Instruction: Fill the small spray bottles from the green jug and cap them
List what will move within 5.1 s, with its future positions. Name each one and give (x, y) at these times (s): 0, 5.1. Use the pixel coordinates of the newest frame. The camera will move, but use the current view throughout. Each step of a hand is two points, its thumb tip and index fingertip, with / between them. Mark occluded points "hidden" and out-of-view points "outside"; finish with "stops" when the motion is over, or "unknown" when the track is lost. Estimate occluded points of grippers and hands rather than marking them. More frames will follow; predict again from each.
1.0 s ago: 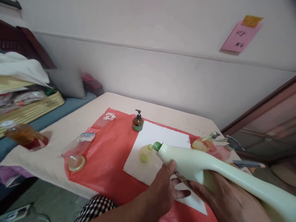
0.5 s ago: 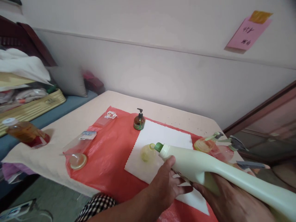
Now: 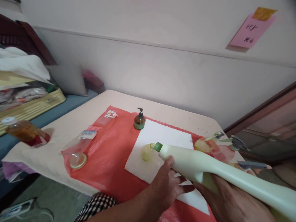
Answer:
right hand: (203, 183)/(204, 166) (193, 175)/(199, 160)

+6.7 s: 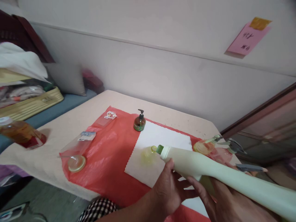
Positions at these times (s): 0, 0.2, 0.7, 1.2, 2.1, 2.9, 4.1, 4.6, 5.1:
right hand: (197, 181)/(199, 164) (196, 181)/(202, 163) (198, 181)/(199, 165) (194, 178)/(204, 165) (196, 178)/(199, 162) (195, 177)/(204, 161) (194, 176)/(204, 159) stops

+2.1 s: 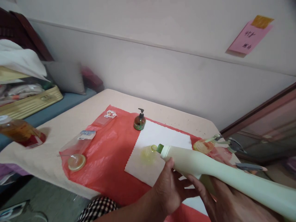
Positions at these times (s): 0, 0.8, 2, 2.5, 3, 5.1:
pale green detergent jug: (222, 178) (222, 178) (222, 178) (222, 178) (222, 178) (175, 136)
left hand: (173, 157)/(188, 160) (173, 156)/(190, 160) (172, 157)/(190, 160) (172, 157)/(190, 161) (173, 157)/(190, 162) (159, 145)/(149, 133)
right hand: (196, 177)/(200, 162) (196, 176)/(205, 160) (195, 176)/(205, 159) (195, 177)/(202, 158) (196, 176)/(203, 158) (173, 146)/(177, 142)

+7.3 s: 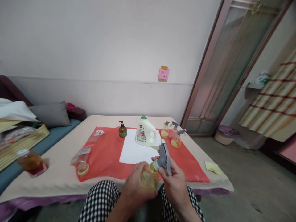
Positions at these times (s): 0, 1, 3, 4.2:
clear yellow bottle: hidden (159, 203) (148, 161) (181, 147)
grey trigger spray head: (164, 157) (180, 189) (165, 145) (191, 140)
right hand: (158, 167)/(157, 158) (168, 198)/(173, 194) (160, 148)/(158, 147) (183, 142)/(187, 143)

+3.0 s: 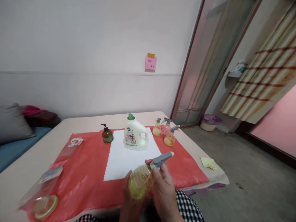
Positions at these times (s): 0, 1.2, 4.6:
clear yellow bottle: (141, 181) (176, 148) (176, 148)
grey trigger spray head: (161, 159) (186, 138) (186, 138)
dark green round bottle: (108, 136) (108, 136) (121, 155)
black pump head: (105, 126) (105, 126) (156, 147)
left hand: (146, 193)/(129, 171) (137, 161)/(133, 158) (124, 157)/(116, 146)
right hand: (155, 165)/(152, 160) (178, 141)/(182, 140) (152, 149)/(156, 148)

